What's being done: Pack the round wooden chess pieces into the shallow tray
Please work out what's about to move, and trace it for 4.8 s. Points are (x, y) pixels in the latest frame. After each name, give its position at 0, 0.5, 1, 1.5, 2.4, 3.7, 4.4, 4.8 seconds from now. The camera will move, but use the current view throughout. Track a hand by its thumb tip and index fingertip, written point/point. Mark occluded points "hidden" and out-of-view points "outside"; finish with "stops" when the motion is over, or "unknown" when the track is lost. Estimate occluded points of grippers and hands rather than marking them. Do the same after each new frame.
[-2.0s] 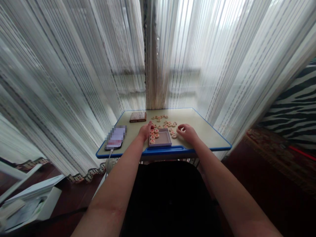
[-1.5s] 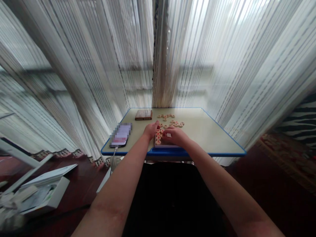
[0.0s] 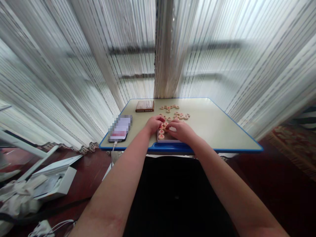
round wooden chess piece with red character: hidden hidden hidden hidden (181, 115) (172, 118) (171, 119) (173, 133)
left hand: (160, 125)/(165, 122) (160, 125)/(165, 122) (160, 125)/(165, 123) (160, 123)/(165, 122) (160, 121)/(164, 122) (170, 120)/(168, 114) (170, 118)/(169, 115) (163, 113)/(163, 120)
right hand: (166, 130)/(166, 129) (166, 130)/(166, 129) (166, 129)/(166, 129) (166, 130)/(166, 129) (181, 114)/(182, 113) (173, 118)/(175, 116) (173, 122)/(171, 119) (176, 135)/(173, 133)

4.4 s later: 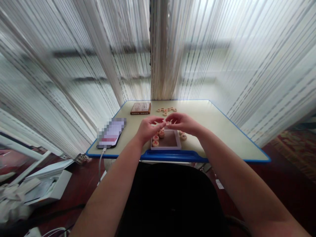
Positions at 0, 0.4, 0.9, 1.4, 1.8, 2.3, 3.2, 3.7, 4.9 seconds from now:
round wooden chess piece with red character: (165, 123) (168, 139) (166, 141) (163, 140) (162, 140) (162, 140) (162, 140) (162, 140) hidden
round wooden chess piece with red character: hidden hidden hidden hidden hidden hidden (180, 129) (176, 123) (162, 138)
left hand: (165, 122)/(163, 119) (158, 117)/(158, 124) (158, 117)/(159, 126) (158, 117)/(159, 126) (159, 117)/(159, 126) (158, 117)/(159, 126) (160, 118)/(161, 123) (160, 118)/(161, 122) (156, 131)/(156, 126)
right hand: (167, 127)/(166, 123) (171, 141)/(168, 138) (170, 143)/(169, 139) (165, 143)/(169, 139) (164, 142)/(168, 140) (164, 140)/(166, 138) (179, 131)/(183, 131) (174, 123)/(176, 125) (164, 141)/(162, 142)

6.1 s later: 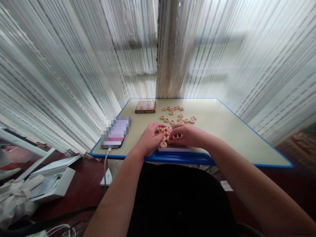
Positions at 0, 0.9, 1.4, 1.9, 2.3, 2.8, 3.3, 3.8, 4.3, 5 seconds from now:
right hand: (170, 141)/(170, 141) (171, 140)/(170, 141) (174, 132)/(172, 132) (172, 140)/(171, 139) (171, 141)/(170, 139) (190, 115)/(187, 116) (183, 122)/(182, 122) (184, 123)/(180, 121) (183, 122)/(180, 120) (185, 119)/(182, 116)

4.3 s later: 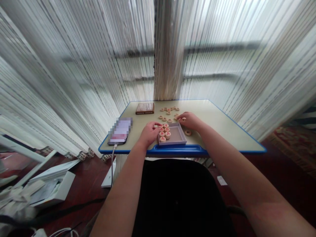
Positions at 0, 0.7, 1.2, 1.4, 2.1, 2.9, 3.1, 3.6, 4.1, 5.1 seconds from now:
round wooden chess piece with red character: (179, 119) (181, 115) (173, 128) (175, 132) (173, 139) (170, 140) (169, 140) (167, 136) stops
left hand: (158, 128)/(161, 126) (158, 128)/(160, 126) (158, 128)/(160, 125) (157, 127)/(160, 125) (157, 128)/(160, 125) (157, 127)/(160, 125) (157, 128)/(160, 125) (157, 128)/(160, 125) (157, 127)/(160, 125) (154, 124)/(156, 121)
right hand: (179, 120)/(177, 119) (181, 117)/(178, 115) (172, 131)/(172, 130) (176, 133)/(172, 133) (176, 137)/(176, 138) (172, 139)/(176, 137) (172, 140)/(176, 138) (171, 141)/(176, 139) (172, 127)/(174, 128) (172, 110)/(168, 109)

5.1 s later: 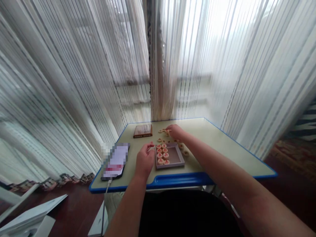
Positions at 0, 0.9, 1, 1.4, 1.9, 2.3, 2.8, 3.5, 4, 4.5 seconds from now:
round wooden chess piece with red character: (167, 131) (169, 134) (170, 134) (171, 137) (165, 135) (165, 133) (169, 158) (166, 159) stops
right hand: (170, 131)/(165, 130) (170, 134)/(167, 133) (170, 134)/(167, 134) (171, 137)/(169, 138) (165, 136)/(163, 134) (163, 135)/(164, 131) (167, 161)/(168, 156) (167, 162)/(164, 159) (167, 160)/(165, 158) (169, 155)/(168, 156)

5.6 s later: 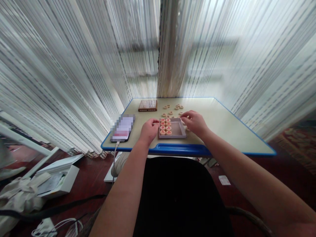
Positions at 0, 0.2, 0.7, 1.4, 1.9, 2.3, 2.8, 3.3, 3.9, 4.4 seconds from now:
round wooden chess piece: (163, 108) (163, 108) (163, 108) (166, 109) (169, 112) (169, 111) (173, 112) (172, 112) (172, 112) hidden
left hand: (158, 123)/(159, 122) (158, 124)/(159, 123) (161, 116)/(159, 117) (168, 106)/(168, 110) (169, 110)/(170, 112) (170, 108)/(172, 109) (172, 110)/(174, 112) (167, 110)/(169, 110) (167, 114)/(171, 111) (173, 117)/(173, 114)
right hand: (183, 116)/(180, 117) (187, 109)/(185, 107) (181, 111)/(179, 112) (179, 115)/(177, 116) (181, 116)/(178, 117) (180, 117)/(177, 117) (181, 117)/(178, 116) (187, 114)/(184, 113) (185, 116)/(182, 115) (189, 119)/(184, 118)

